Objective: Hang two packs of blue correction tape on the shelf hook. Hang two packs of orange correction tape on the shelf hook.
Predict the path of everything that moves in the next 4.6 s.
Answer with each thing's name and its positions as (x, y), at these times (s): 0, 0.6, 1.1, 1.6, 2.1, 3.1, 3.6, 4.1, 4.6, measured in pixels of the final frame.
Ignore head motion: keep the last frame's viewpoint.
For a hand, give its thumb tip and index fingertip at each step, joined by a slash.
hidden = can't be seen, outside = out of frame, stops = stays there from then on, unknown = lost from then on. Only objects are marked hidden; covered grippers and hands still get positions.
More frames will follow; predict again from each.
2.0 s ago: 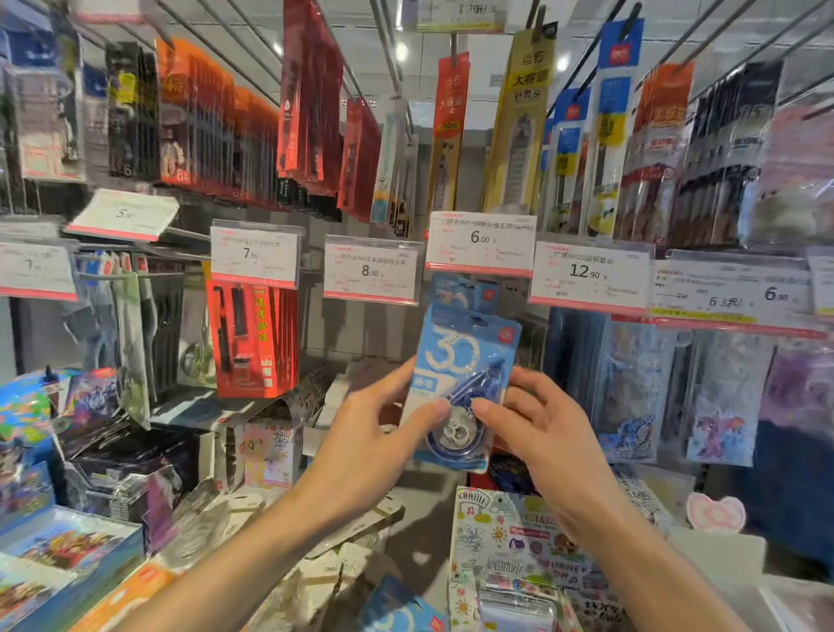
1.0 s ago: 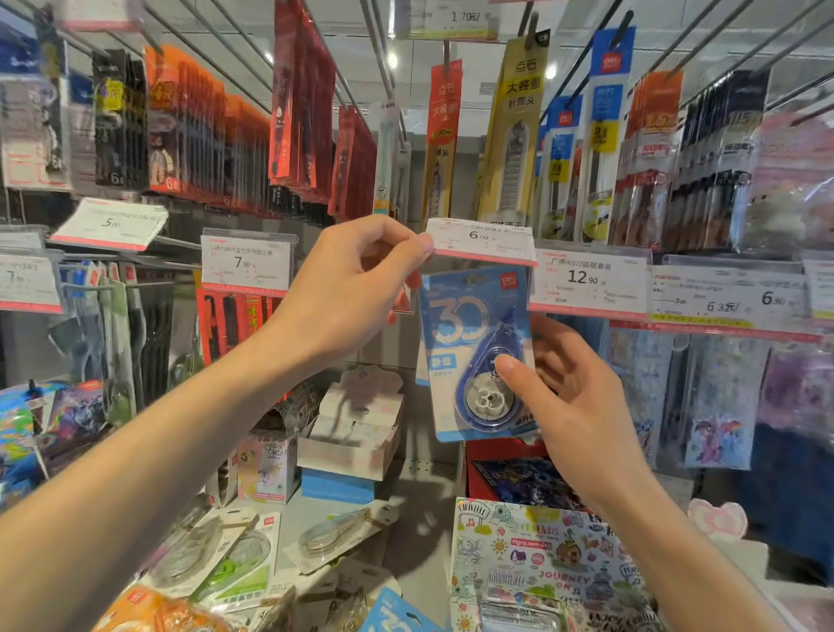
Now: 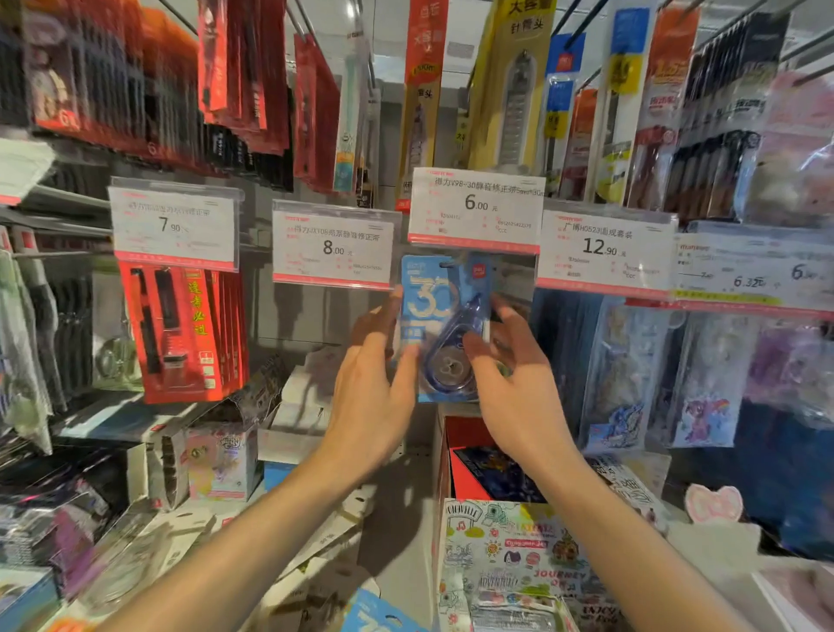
blue correction tape pack: (382, 616) (382, 616) (382, 616) (382, 616) (382, 616) (382, 616) (382, 616) (382, 616) outside
orange correction tape pack: outside outside outside outside outside (101, 570) (141, 531) (213, 548) (225, 570)
left hand: (412, 344)/(398, 324) (410, 337)/(403, 302) (369, 419)/(376, 408) (122, 485)/(136, 473) (60, 594)/(98, 558) (106, 548)/(114, 498) (132, 532)/(154, 526) (226, 569)/(226, 534) (238, 586)/(244, 551)
right hand: (470, 336)/(481, 300) (482, 356)/(487, 325) (542, 448)/(530, 435) (359, 500)/(354, 490) (242, 617)/(242, 602) (90, 614)/(190, 540) (193, 538)/(224, 510) (291, 609)/(321, 577) outside/(352, 621)

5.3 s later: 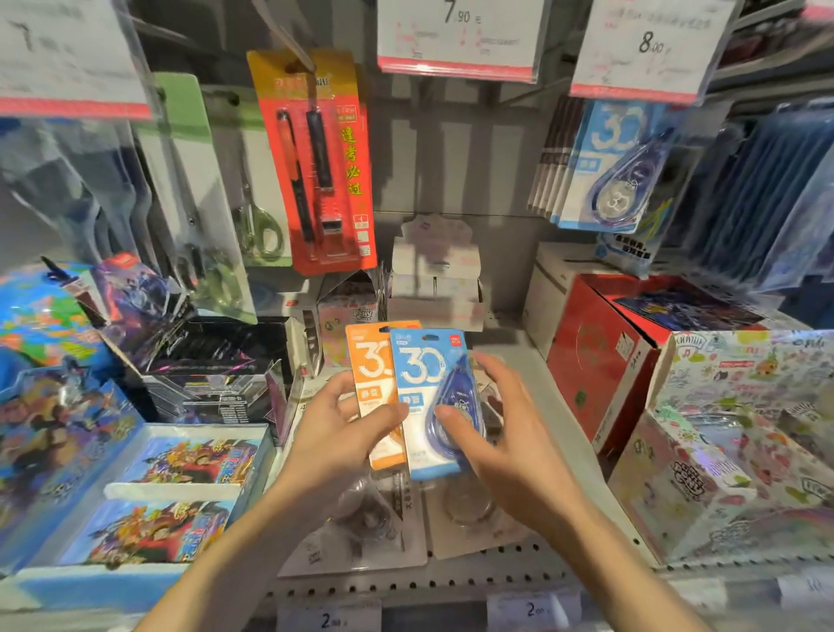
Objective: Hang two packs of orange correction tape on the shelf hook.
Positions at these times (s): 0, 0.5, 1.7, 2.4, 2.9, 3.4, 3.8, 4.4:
blue correction tape pack: (439, 401) (488, 368) outside outside (823, 156) (766, 167) (665, 161) (754, 166)
orange correction tape pack: (378, 391) (388, 354) (732, 244) (777, 106) (758, 99) (738, 131) (706, 143) (759, 226)
left hand: (404, 413)/(390, 383) (405, 385)/(387, 341) (769, 276)/(730, 212) (789, 145)/(772, 42) (767, 141)/(739, 34) (752, 161)/(722, 72) (706, 176)/(698, 102) (756, 240)/(807, 180)
right hand: (441, 412)/(461, 360) (497, 397)/(514, 351) outside (825, 210)/(831, 158) (833, 165)/(812, 110) (769, 164)/(756, 138) (674, 170)/(652, 188) (788, 241)/(772, 206)

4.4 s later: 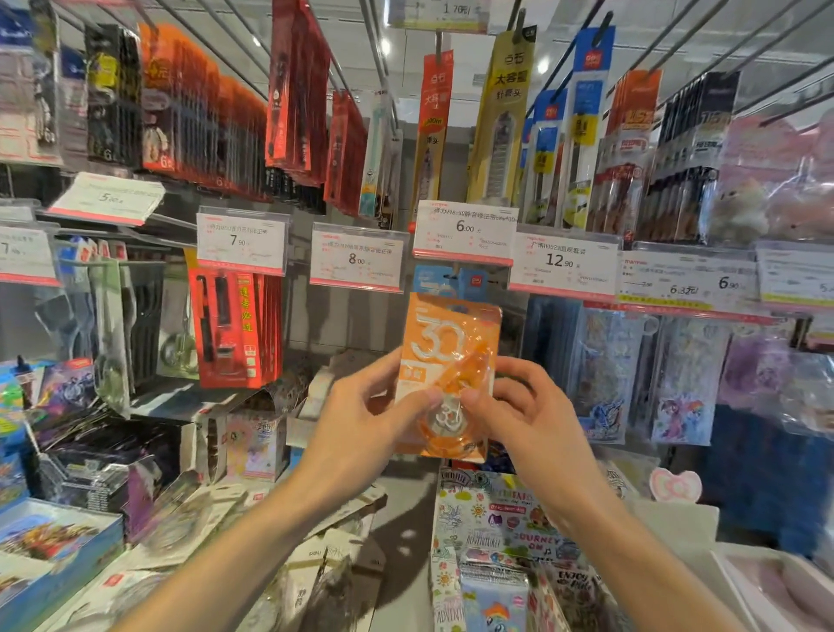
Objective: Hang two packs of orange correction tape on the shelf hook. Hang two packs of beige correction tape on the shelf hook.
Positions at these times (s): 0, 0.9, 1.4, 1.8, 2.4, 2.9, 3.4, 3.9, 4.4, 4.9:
orange correction tape pack: (447, 378) (464, 338) (465, 338) (451, 335) (445, 327) stops
left hand: (434, 388)/(444, 347) (424, 195)/(418, 245) (414, 214)/(411, 262) (419, 333)/(414, 342) (409, 337)/(398, 344) (427, 305)/(415, 289) (391, 325)/(395, 310) (409, 421)/(413, 420) (329, 503)/(341, 500) (130, 466)/(137, 458)
right hand: (464, 392)/(478, 364) (490, 352)/(505, 311) (495, 339)/(510, 294) (471, 342)/(493, 302) (459, 311)/(487, 295) (465, 309)/(467, 303) (492, 344)/(494, 340) (584, 462)/(576, 459) (562, 564)/(551, 554) (313, 480)/(305, 476)

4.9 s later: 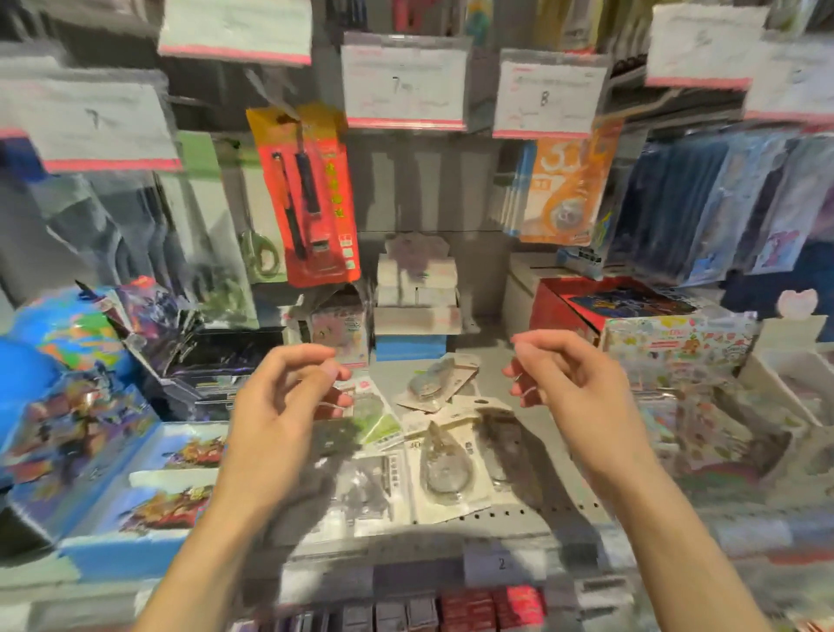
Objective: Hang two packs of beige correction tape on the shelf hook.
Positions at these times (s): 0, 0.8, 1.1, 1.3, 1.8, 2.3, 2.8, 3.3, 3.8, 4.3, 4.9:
beige correction tape pack: (349, 409) (325, 403) (331, 406) (341, 401) (379, 374) (389, 362) (365, 357) (366, 358) (399, 352) (347, 339) (360, 315)
beige correction tape pack: (437, 382) (437, 382) (437, 382) (437, 382) (437, 382) (435, 381) (434, 380) (456, 369) (468, 349) (401, 350) (458, 313)
left hand: (328, 366)/(333, 357) (339, 422)/(338, 403) (337, 431)/(342, 391) (346, 429)/(346, 382) (389, 410)/(373, 352) (388, 392)/(375, 358) (371, 381)/(353, 354) (372, 382)/(356, 353) (410, 373)/(390, 346) (375, 376)/(357, 344) (369, 351)/(349, 308)
right hand: (522, 348)/(513, 345) (434, 419)/(432, 411) (422, 423)/(419, 411) (420, 422)/(420, 413) (407, 381)/(418, 372) (422, 364)/(425, 352) (437, 364)/(476, 364) (455, 359)/(491, 337) (478, 347)/(500, 315) (404, 379)/(413, 353) (462, 344)/(470, 307)

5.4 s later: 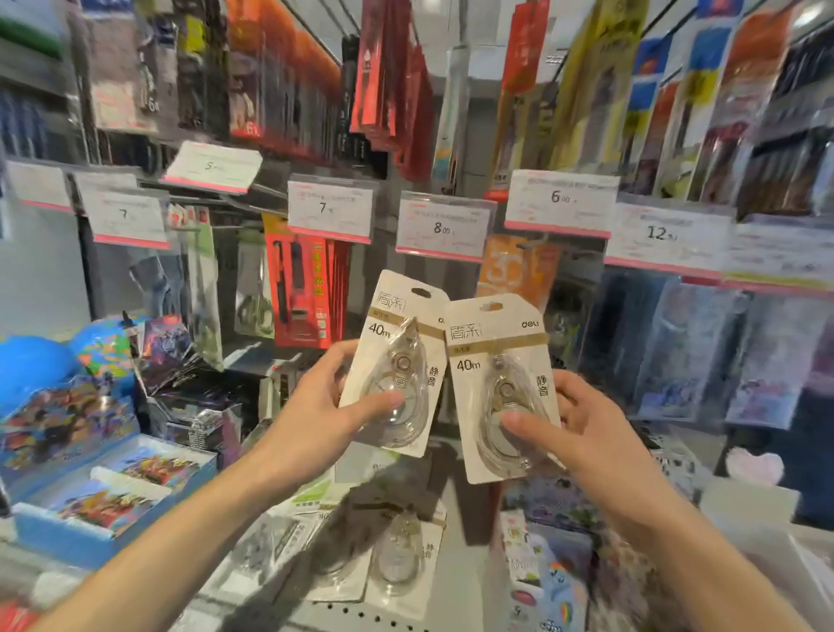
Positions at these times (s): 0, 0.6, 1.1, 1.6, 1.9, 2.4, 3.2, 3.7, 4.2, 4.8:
beige correction tape pack: (396, 365) (393, 333) (371, 294) (371, 290) (363, 306) (379, 331) (496, 337) (462, 304) (451, 314) (437, 304)
beige correction tape pack: (504, 388) (524, 356) (488, 318) (468, 295) (460, 314) (442, 308) (416, 300) stops
8.00 price tag: (443, 228) (443, 228) (449, 206) (449, 202) (447, 227) (447, 227) (446, 224) (451, 206) (444, 228) (444, 228)
left hand: (400, 398)/(385, 348) (391, 363)/(376, 311) (371, 333)/(356, 277) (364, 330)/(352, 275) (361, 344)/(348, 291) (371, 360)/(361, 314) (399, 241)/(403, 245) (394, 194)/(399, 219) (406, 279)/(407, 275) (432, 298)/(413, 250)
right hand: (508, 416)/(516, 378) (535, 378)/(535, 342) (487, 336)/(499, 311) (465, 302)/(484, 282) (461, 309)/(488, 277) (441, 333)/(439, 332) (505, 344)/(509, 311) (470, 300)/(479, 276) (463, 302)/(474, 279) (452, 308)/(479, 260)

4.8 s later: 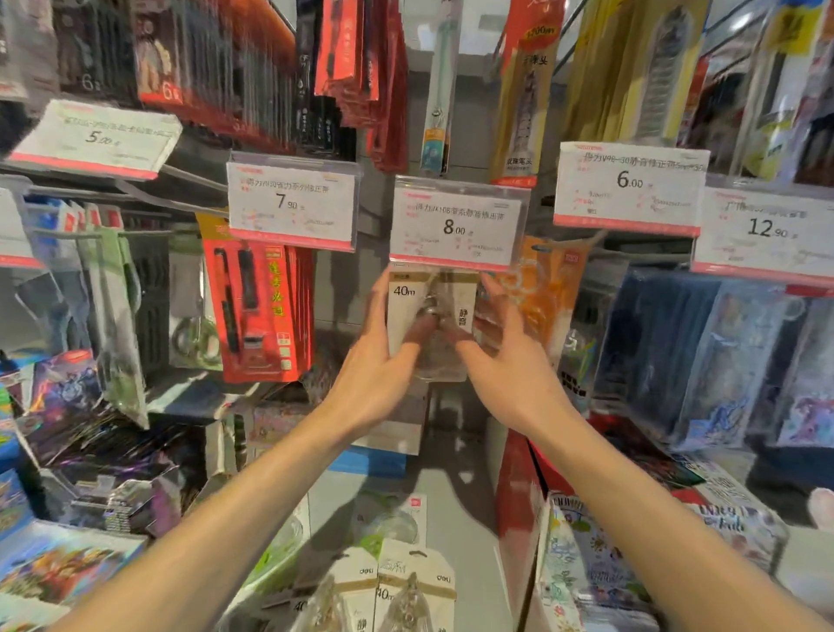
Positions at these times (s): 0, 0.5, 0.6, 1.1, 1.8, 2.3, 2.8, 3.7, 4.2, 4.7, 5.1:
beige correction tape pack: (332, 597) (332, 597) (332, 597) (332, 597) (332, 597) (332, 597) outside (326, 510) (308, 519) (255, 503) (226, 483)
beige correction tape pack: (414, 590) (414, 590) (414, 590) (414, 590) (414, 590) (414, 590) (414, 590) (414, 590) (402, 560) (298, 524) (301, 512)
left hand: (429, 317)/(402, 256) (417, 309)/(397, 271) (398, 313)/(388, 279) (323, 416)/(330, 401) (155, 506)/(157, 494) (311, 555)/(330, 528) (333, 553)/(349, 524) (321, 520)/(323, 496) (311, 523)/(310, 498) (272, 518)/(279, 483) (239, 499)/(242, 459)
right hand: (455, 329)/(484, 267) (475, 340)/(481, 296) (491, 337)/(492, 308) (544, 443)/(533, 427) (332, 532)/(333, 523) (365, 580)/(369, 571) (367, 593)/(378, 564) (384, 541)/(408, 517) (368, 577)/(412, 518) (273, 544)/(322, 486) (269, 544)/(321, 513)

